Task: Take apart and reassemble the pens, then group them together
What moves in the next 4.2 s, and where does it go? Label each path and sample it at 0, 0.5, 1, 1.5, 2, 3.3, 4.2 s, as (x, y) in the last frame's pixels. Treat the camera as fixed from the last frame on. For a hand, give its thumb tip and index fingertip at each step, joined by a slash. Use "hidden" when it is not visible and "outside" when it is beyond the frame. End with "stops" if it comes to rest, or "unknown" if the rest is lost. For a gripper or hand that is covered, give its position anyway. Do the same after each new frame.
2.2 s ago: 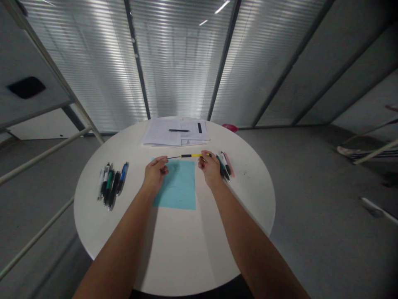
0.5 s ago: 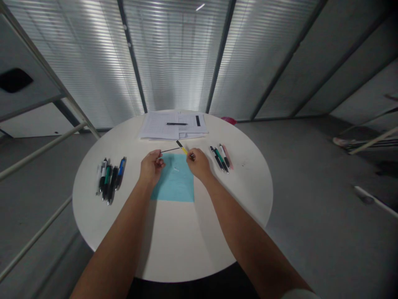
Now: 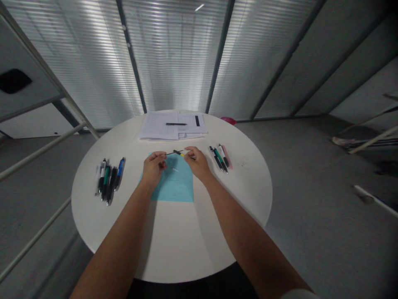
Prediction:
yellow pen barrel with black grip: (183, 155) (185, 157) (184, 154) (184, 154) (184, 154) (184, 156) (192, 146)
left hand: (166, 157)/(165, 154) (162, 155)/(161, 153) (171, 162)/(169, 158) (171, 165)/(170, 160) (167, 160)/(166, 156) (140, 157)/(142, 153) (141, 157)/(143, 153)
right hand: (187, 157)/(185, 150) (194, 148)/(194, 150) (189, 151)/(188, 152) (190, 159)/(185, 158) (191, 158)/(186, 157) (189, 160)/(184, 156) (195, 154)/(191, 145)

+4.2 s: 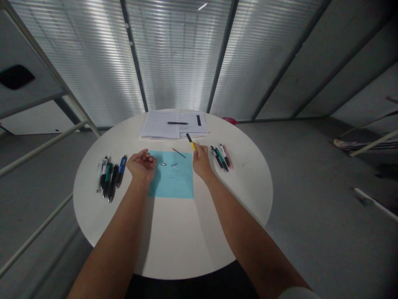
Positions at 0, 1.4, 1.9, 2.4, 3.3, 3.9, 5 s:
yellow pen barrel with black grip: (193, 145) (187, 161) (184, 167) (185, 166) (196, 155) (186, 156) (178, 157)
small pen spring: (174, 164) (174, 164) (174, 164) (173, 162) (177, 171) (179, 176) (179, 176)
left hand: (143, 155)/(144, 151) (144, 154)/(144, 151) (143, 154)/(145, 151) (143, 154)/(145, 151) (178, 159)/(178, 158) (168, 153)/(167, 152) (167, 153)/(167, 149)
right hand: (196, 152)/(192, 144) (186, 161)/(178, 157) (186, 167)/(173, 166) (186, 167)/(174, 167) (185, 159)/(177, 159) (181, 158)/(178, 156) (176, 157)/(177, 162)

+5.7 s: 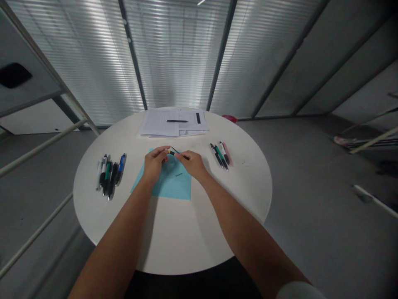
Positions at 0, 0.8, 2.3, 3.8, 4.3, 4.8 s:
yellow pen barrel with black grip: (178, 155) (190, 151) (188, 153) (179, 157) stops
thin ink refill: (175, 150) (175, 150) (177, 152) (156, 146) stops
left hand: (169, 151)/(170, 148) (166, 153)/(168, 150) (157, 153)/(161, 150) (160, 144)/(163, 148) stops
right hand: (175, 155)/(177, 161) (191, 144)/(186, 152) (186, 155)/(188, 156) (176, 156)/(177, 161) stops

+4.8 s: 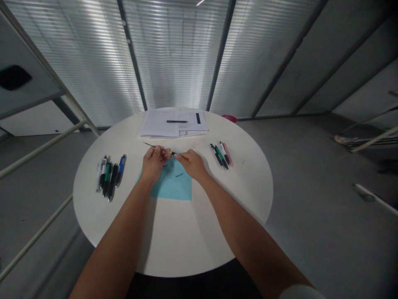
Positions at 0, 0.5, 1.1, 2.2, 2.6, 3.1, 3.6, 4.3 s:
yellow pen barrel with black grip: (179, 155) (182, 153) (191, 146) (191, 145) (189, 147) (186, 149) (183, 156) (182, 156)
thin ink refill: (155, 147) (169, 144) hidden hidden hidden hidden hidden hidden
small pen spring: (179, 175) (179, 175) (179, 175) (166, 158) (162, 151) (164, 150) (168, 150) hidden
left hand: (160, 145)/(163, 150) (171, 153)/(172, 150) (173, 162)/(175, 163) (179, 165)/(176, 166) (168, 152)/(166, 153) (165, 150)/(165, 149) (164, 149)/(165, 149) (169, 151)/(170, 152)
right hand: (176, 156)/(176, 159) (180, 151)/(179, 159) (195, 145)/(188, 152) (192, 145)/(188, 152) (189, 147)/(185, 154) (185, 149)/(184, 156) (177, 156)/(181, 159) (177, 157)/(180, 158)

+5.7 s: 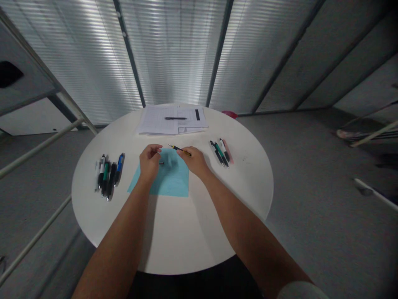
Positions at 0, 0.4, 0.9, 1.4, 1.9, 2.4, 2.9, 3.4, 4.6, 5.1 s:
silver pen tip cone: (162, 163) (161, 160) (160, 149) (165, 147) (166, 147) (169, 151) (169, 151) (170, 151) (166, 148) (165, 147)
left hand: (160, 154)/(162, 148) (164, 162)/(165, 159) (165, 151)/(164, 147) (166, 149)/(166, 146) (166, 150)/(165, 147) (170, 151)/(169, 151) (171, 151)/(171, 150) (172, 153)/(172, 149) (169, 149)/(170, 147) (168, 149)/(170, 146)

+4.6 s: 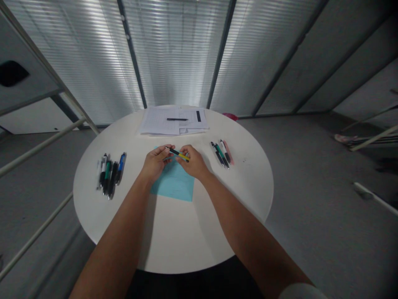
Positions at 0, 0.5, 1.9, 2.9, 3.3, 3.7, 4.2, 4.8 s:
yellow pen barrel with black grip: (179, 154) (178, 153) (177, 152) (175, 152) (185, 147) (197, 155) (201, 157) (200, 153)
silver pen tip cone: (167, 149) (167, 147) (163, 147) (161, 146) (171, 149) (185, 165) (191, 168) (184, 156)
left hand: (170, 150)/(172, 147) (170, 149)/(171, 147) (166, 148)/(165, 144) (162, 145)/(161, 145) (172, 151)/(170, 150) (165, 152)/(166, 148) (159, 151)/(160, 149) (159, 152)/(158, 149)
right hand: (177, 157)/(179, 152) (178, 155)/(180, 154) (178, 155)/(179, 152) (179, 154)/(179, 154) (200, 137)/(195, 143) (215, 137)/(208, 149) (207, 137)/(206, 146) (189, 152)/(188, 151)

